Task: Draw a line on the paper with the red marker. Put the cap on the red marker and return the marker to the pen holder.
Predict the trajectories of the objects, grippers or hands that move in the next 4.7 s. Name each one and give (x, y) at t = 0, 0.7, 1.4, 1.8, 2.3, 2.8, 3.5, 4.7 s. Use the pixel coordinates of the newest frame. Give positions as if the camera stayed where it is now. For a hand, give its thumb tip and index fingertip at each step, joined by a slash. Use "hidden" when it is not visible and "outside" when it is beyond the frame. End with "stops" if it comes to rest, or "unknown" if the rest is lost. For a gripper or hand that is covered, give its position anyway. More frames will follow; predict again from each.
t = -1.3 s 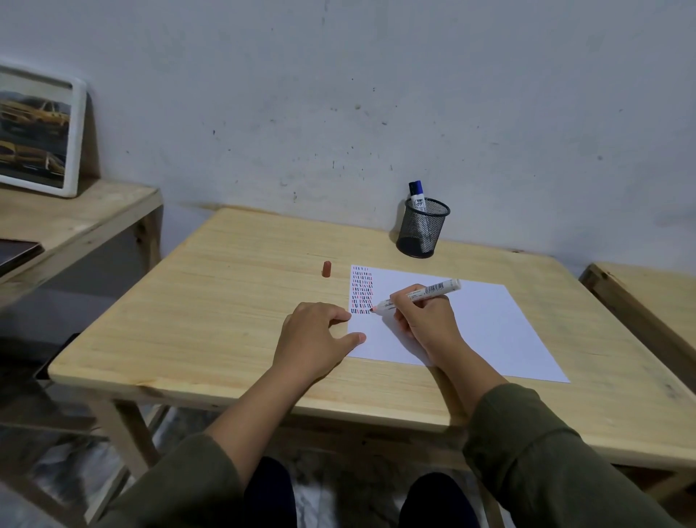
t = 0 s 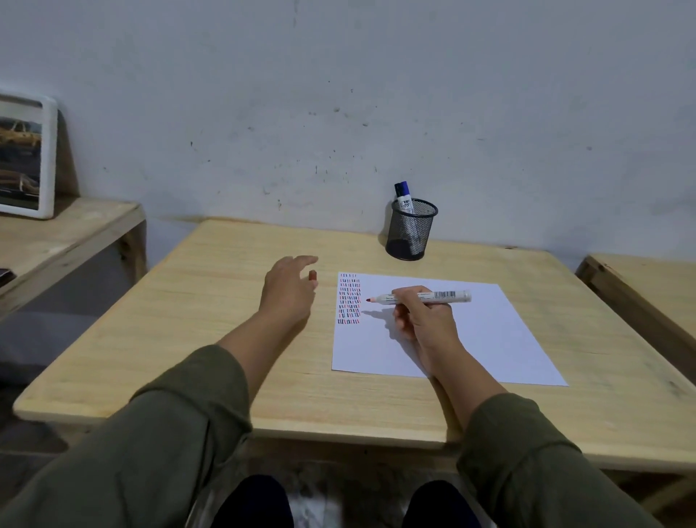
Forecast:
white-barreled red marker: (420, 297) (419, 237) (424, 221) (416, 233) (422, 224) (396, 231) (415, 219) (403, 219)
red marker cap: (312, 277) (340, 237) (365, 230) (360, 226) (354, 222) (348, 217) (419, 171) (401, 187)
left hand: (311, 279)/(314, 255) (335, 238)/(337, 229) (361, 225)/(368, 230) (363, 224)/(368, 230) (364, 225)/(367, 229) (342, 213)/(346, 205) (386, 200)/(384, 196) (403, 207)/(395, 197)
right hand: (396, 293)/(396, 296) (391, 234)/(393, 231) (394, 224)/(393, 226) (380, 229)/(387, 235) (384, 222)/(387, 232) (401, 230)/(374, 215) (413, 219)/(422, 181) (410, 201)/(396, 179)

